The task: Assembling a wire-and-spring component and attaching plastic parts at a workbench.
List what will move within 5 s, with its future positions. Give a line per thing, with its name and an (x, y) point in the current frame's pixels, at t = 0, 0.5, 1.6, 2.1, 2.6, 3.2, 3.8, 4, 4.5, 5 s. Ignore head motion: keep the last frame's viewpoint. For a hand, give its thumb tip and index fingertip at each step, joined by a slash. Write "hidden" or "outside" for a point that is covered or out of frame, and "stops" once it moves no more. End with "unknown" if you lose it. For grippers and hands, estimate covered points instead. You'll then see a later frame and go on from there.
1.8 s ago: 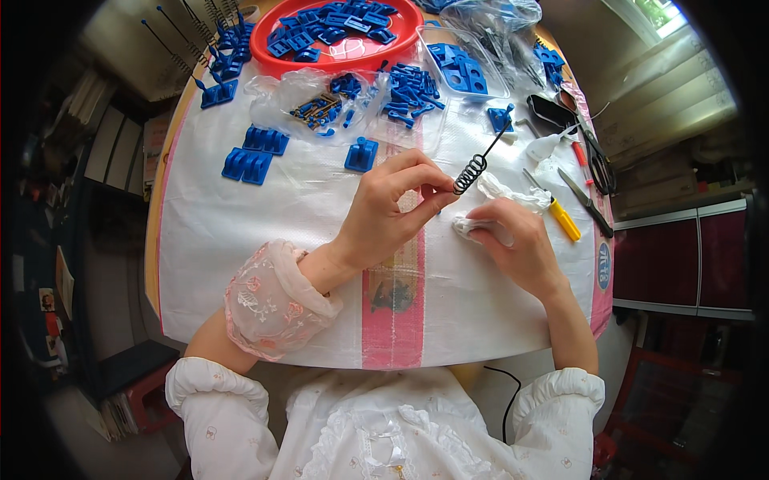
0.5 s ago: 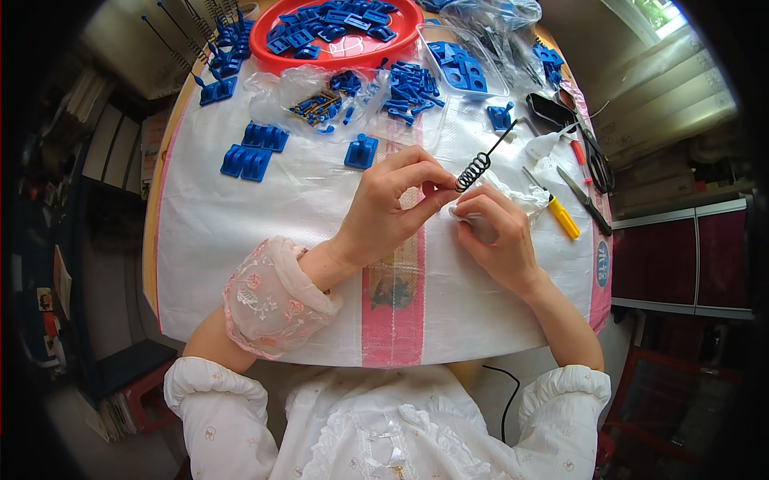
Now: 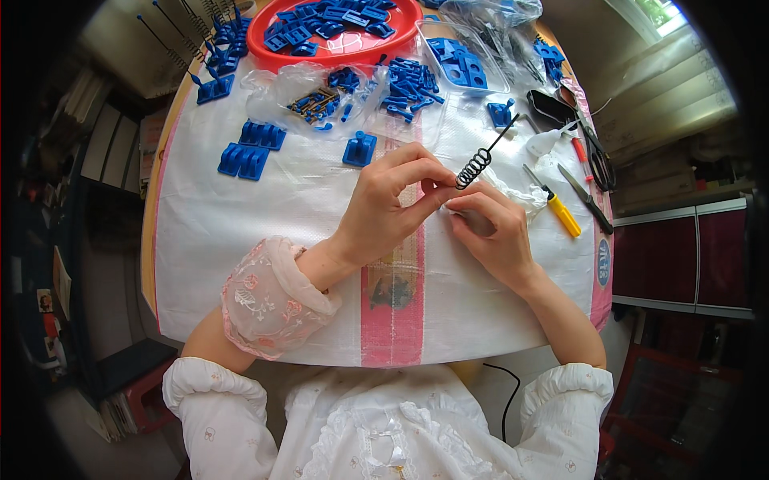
black coiled wire with blue tip: (472, 169) (473, 168) (472, 168) (472, 169) (471, 168) (464, 162) (463, 163) (467, 162) (445, 159) (445, 160)
small white tissue wad: (454, 210) (452, 212) (454, 209) (454, 214) (451, 234) (490, 201) (496, 200) (547, 184) (574, 204) (577, 211)
right hand: (457, 218)/(457, 206) (459, 227)/(457, 216) (462, 216)/(459, 205) (461, 227)/(459, 217) (460, 239)/(453, 232) (495, 211)/(493, 201) (500, 205)/(500, 196) (550, 187)/(560, 177) (596, 195)/(591, 189) (571, 176)/(566, 172)

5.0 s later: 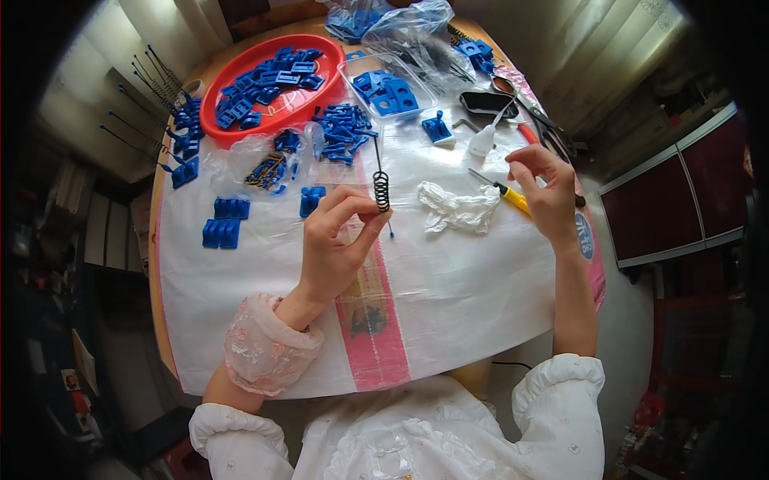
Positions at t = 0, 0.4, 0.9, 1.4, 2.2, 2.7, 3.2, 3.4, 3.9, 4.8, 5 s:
black coiled wire with blue tip: (381, 192) (382, 191) (389, 189) (396, 190) (401, 191) (397, 190) (398, 190) (399, 192) (401, 191) (362, 176) (348, 186)
right hand: (514, 165)/(509, 162) (479, 195)/(474, 198) (458, 201)/(458, 201) (457, 198)/(462, 203) (461, 204)/(457, 205) (462, 214)/(455, 214) (455, 219)/(443, 217) (454, 219)/(442, 216) (453, 218)/(441, 216) (454, 218)/(442, 215) (452, 225)/(442, 221)

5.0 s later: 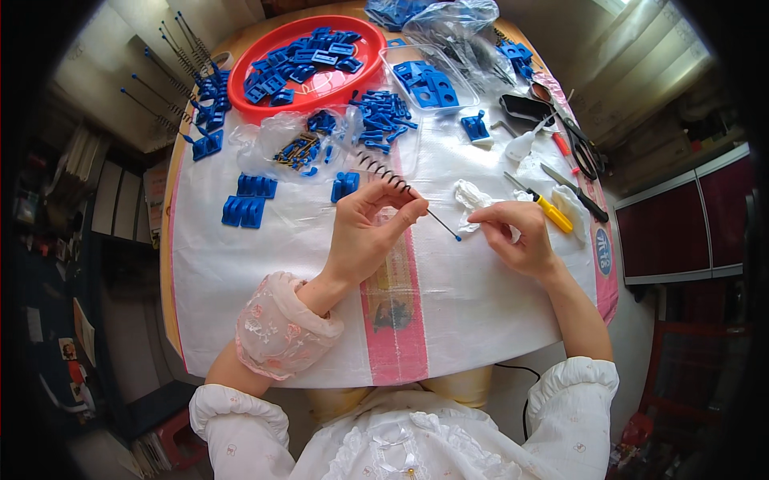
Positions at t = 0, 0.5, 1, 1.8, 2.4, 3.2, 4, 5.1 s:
black coiled wire with blue tip: (387, 175) (385, 191) (386, 204) (394, 192) (430, 201) (444, 203) (447, 206) (369, 209)
left hand: (422, 206)/(419, 199) (419, 210)/(420, 201) (424, 223)/(425, 212) (421, 217)/(422, 210) (431, 223)/(426, 217) (439, 226)/(431, 219) (438, 228)/(432, 220) (418, 208)/(421, 193)
right hand: (485, 227)/(476, 221) (476, 235)/(477, 230) (472, 235)/(475, 230) (465, 240)/(468, 234) (468, 233)/(468, 229) (467, 232)/(469, 228) (469, 231)/(469, 226) (498, 200)/(500, 199)

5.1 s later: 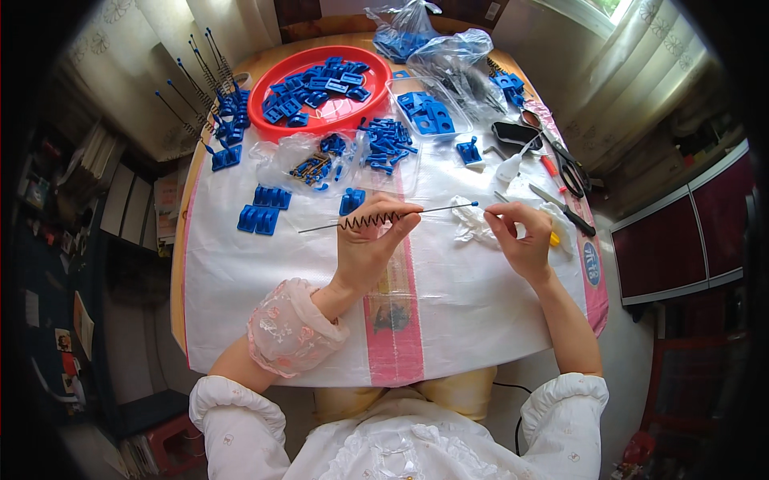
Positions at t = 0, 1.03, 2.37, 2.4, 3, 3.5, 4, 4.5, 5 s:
black coiled wire with blue tip: (375, 220) (401, 245) (419, 270) stops
small blue plastic sleeve: hidden hidden hidden hidden hidden hidden (320, 171) (329, 189) (344, 190)
left hand: (417, 220)/(420, 207) (421, 233)/(429, 219) (397, 208)/(408, 188) (389, 200)/(398, 178) (310, 164)/(311, 159) (320, 175)/(319, 166) (325, 175)/(322, 166) (331, 195)/(335, 184) (341, 192)/(342, 186)
right hand: (488, 216)/(490, 214) (429, 262)/(425, 263) (430, 257)/(420, 252) stops

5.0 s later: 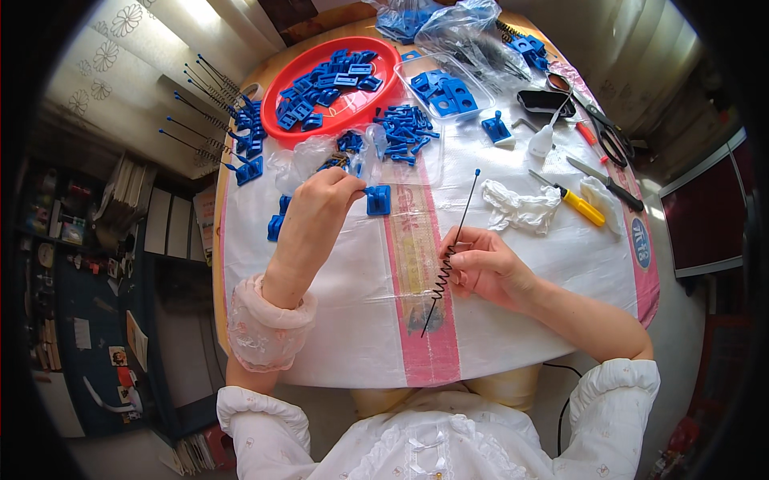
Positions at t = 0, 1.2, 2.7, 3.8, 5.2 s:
black coiled wire with blue tip: (445, 272) (445, 272) (466, 251) (454, 251) (457, 252)
blue plastic base with pivot arm: (379, 200) (379, 200) (380, 206) hidden (421, 248)
small blue plastic sleeve: (363, 190) (370, 188) (369, 195) hidden (458, 226)
left hand: (360, 193)/(361, 187) (370, 192)/(372, 186) (374, 204)/(376, 191) (433, 260)/(422, 256) (432, 264)/(425, 235)
right hand: (455, 259)/(444, 253) (456, 260)/(444, 254) (464, 237)/(472, 240) (446, 257)/(448, 247) (468, 221)/(455, 217)

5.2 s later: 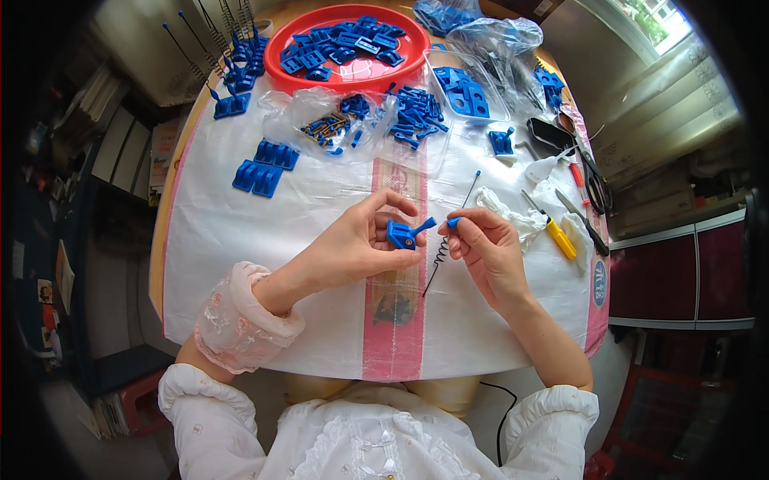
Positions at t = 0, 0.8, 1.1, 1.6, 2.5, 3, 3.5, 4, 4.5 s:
blue plastic base with pivot arm: (402, 235) (413, 240) (411, 240) (411, 243) (413, 248) (413, 249) (418, 247) (420, 234) (420, 232)
small blue plastic sleeve: (453, 223) (449, 226) (448, 229) (451, 233) (455, 237) (456, 238) (460, 240) (462, 243) hidden
left hand: (423, 254)/(418, 223) (414, 230)/(437, 226) (414, 230)/(436, 227) (415, 234)/(438, 228) (415, 233)/(439, 231) (414, 233)/(440, 233) (415, 235)/(438, 233) (420, 252)/(432, 223) (420, 254)/(429, 218)
right hand: (465, 221)/(451, 214) (460, 228)/(454, 218) (458, 232)/(451, 220) (452, 241)/(448, 224) (454, 244)/(450, 227) (454, 247)/(450, 227) (455, 249)/(454, 229) (456, 256)/(456, 234) unknown

